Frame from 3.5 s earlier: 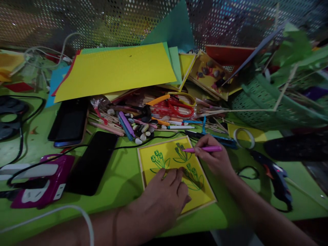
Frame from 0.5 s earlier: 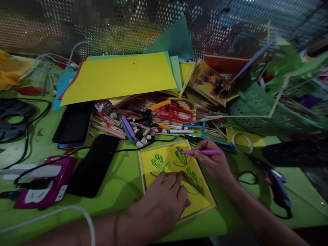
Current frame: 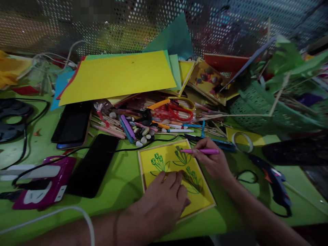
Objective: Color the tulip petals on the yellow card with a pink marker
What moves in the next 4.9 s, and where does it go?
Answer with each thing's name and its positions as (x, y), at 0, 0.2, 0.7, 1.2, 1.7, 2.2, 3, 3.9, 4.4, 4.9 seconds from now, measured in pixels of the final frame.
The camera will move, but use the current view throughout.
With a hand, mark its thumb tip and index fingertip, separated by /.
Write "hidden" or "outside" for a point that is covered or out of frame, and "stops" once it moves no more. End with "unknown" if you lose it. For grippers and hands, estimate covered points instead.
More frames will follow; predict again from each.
right hand: (192, 149)/(196, 151) (193, 149)/(196, 151) (195, 153)/(199, 155) (192, 154)/(195, 156) (190, 154)/(195, 156) (191, 153)/(194, 156) (192, 154)/(196, 156) (191, 155)/(196, 158) stops

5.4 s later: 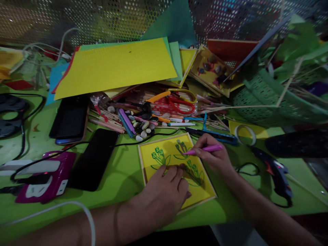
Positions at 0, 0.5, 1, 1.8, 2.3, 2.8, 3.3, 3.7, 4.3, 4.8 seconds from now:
pink marker: (204, 150) (205, 151) (206, 151) (206, 151) (206, 148) (206, 149) (206, 149) (206, 149) (213, 142) (209, 147)
left hand: (190, 190)/(180, 185) (190, 190)/(181, 185) (191, 189)/(181, 185) (190, 190)/(181, 185) (190, 189)/(181, 184) (191, 191)/(181, 185) (191, 190)/(181, 185) (190, 190)/(180, 185) (190, 189)/(180, 185) (185, 183)/(178, 178)
right hand: (193, 149)/(198, 151) (193, 149)/(198, 153) (194, 149)/(199, 153) (194, 150)/(200, 154) (197, 146)/(201, 149) (195, 148)/(200, 151) (195, 148)/(200, 151) (195, 148)/(201, 151) (206, 139)/(205, 138) (199, 146)/(201, 146)

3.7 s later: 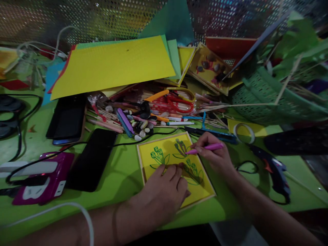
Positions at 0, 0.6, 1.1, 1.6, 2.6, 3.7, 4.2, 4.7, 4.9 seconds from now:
pink marker: (205, 148) (212, 140) (207, 146) (204, 148) stops
yellow card with tulip drawings: (175, 171) (175, 170) (172, 169) stops
left hand: (189, 189)/(179, 184) (189, 188)/(179, 184) (185, 182)/(177, 178) (188, 186)/(179, 181) stops
right hand: (194, 147)/(200, 150) (204, 138)/(203, 137) (198, 145)/(200, 145) (194, 146)/(199, 148) (190, 150)/(197, 152) (190, 151)/(197, 153) (191, 150)/(198, 151) (193, 149)/(199, 150) (194, 148)/(199, 149)

